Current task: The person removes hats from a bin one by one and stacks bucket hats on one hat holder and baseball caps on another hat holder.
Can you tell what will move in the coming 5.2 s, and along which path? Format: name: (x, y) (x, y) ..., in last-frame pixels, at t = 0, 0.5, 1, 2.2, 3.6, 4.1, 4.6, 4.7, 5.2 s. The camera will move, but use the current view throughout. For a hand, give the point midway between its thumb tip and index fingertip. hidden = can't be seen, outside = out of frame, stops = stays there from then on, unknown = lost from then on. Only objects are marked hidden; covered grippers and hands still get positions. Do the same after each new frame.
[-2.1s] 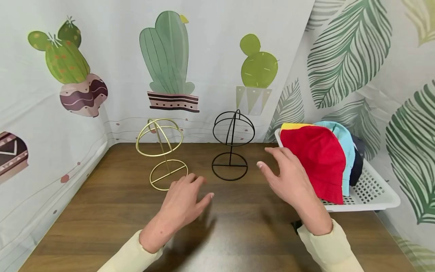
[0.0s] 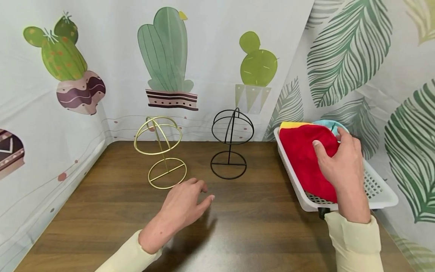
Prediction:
red bucket hat: (306, 157) (307, 157) (306, 157) (305, 152) (292, 159) (278, 161) (269, 163) (268, 163) (261, 167)
left hand: (204, 194) (204, 197) (205, 198) (206, 198) (215, 195) (219, 190) (221, 186) stops
right hand: (324, 135) (320, 139) (316, 141) (320, 134) (311, 136) (301, 141) (295, 145) (295, 147) (291, 151)

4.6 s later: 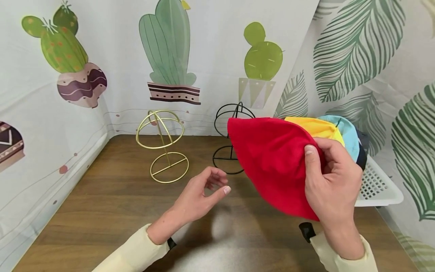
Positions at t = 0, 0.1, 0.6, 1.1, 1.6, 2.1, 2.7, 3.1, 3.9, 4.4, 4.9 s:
red bucket hat: (277, 161) (276, 161) (269, 165) (262, 167) (261, 165) (264, 159) (252, 160) (240, 160) (229, 167) (242, 168) (237, 179)
left hand: (223, 182) (224, 183) (226, 184) (228, 179) (226, 173) (220, 168) (205, 161) (200, 159) (204, 162) (225, 182) (232, 192)
right hand: (301, 142) (300, 143) (297, 148) (299, 151) (303, 151) (312, 148) (299, 146) (281, 145) (253, 170) (237, 189) (232, 191)

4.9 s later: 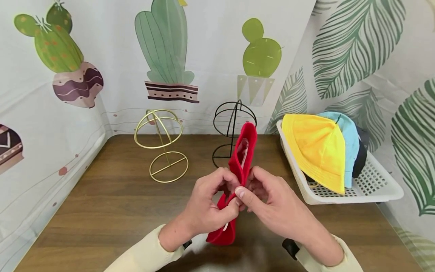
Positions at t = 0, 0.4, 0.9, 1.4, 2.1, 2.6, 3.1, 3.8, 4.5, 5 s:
red bucket hat: (237, 178) (236, 179) (237, 181) (238, 180) (243, 173) (244, 165) (243, 160) (244, 157) (240, 149) (236, 130)
left hand: (232, 191) (232, 191) (232, 192) (230, 189) (216, 178) (204, 166) (194, 154) (183, 144) (179, 143) (177, 152)
right hand: (232, 190) (232, 191) (233, 187) (237, 184) (255, 176) (268, 171) (275, 164) (287, 154) (286, 144) (276, 143)

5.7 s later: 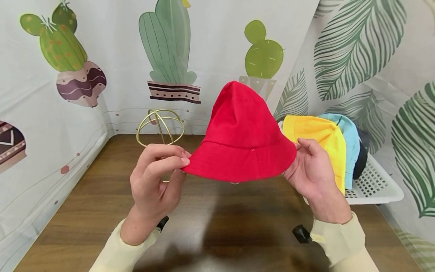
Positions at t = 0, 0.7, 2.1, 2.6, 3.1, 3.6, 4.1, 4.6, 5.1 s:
red bucket hat: (240, 138) (246, 140) (245, 135) (239, 136) (226, 132) (212, 128) (199, 124) (191, 122) (184, 120)
left hand: (181, 164) (182, 161) (180, 140) (181, 136) (170, 128) (159, 122) (148, 118) (140, 117) (137, 117)
right hand: (286, 134) (286, 133) (289, 132) (283, 134) (268, 134) (254, 134) (242, 133) (230, 131) (222, 128)

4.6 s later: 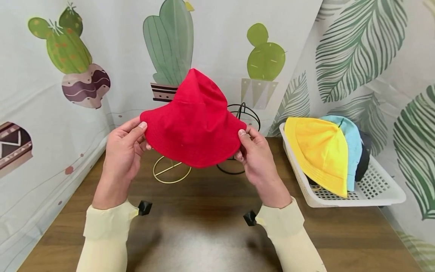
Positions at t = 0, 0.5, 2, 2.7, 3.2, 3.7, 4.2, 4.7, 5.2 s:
red bucket hat: (194, 123) (187, 121) (169, 118) (164, 122) (163, 125) (164, 130) (164, 131) (165, 134) (166, 137)
left hand: (144, 119) (141, 119) (129, 117) (128, 123) (127, 124) (129, 130) (131, 134) (134, 140) (138, 142)
right hand: (233, 132) (225, 130) (206, 130) (199, 137) (194, 141) (196, 144) (196, 147) (195, 149) (193, 153)

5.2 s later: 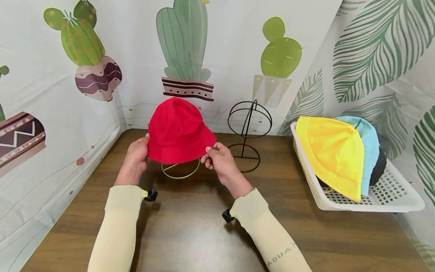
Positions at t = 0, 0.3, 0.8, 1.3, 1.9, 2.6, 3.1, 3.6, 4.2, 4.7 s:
left hand: (148, 137) (151, 139) (152, 142) (152, 142) (150, 142) (145, 128) (157, 121) (196, 144) (228, 170) (242, 181)
right hand: (203, 149) (204, 152) (204, 155) (203, 155) (204, 155) (204, 157) (203, 165) (218, 161) (254, 140) (309, 123)

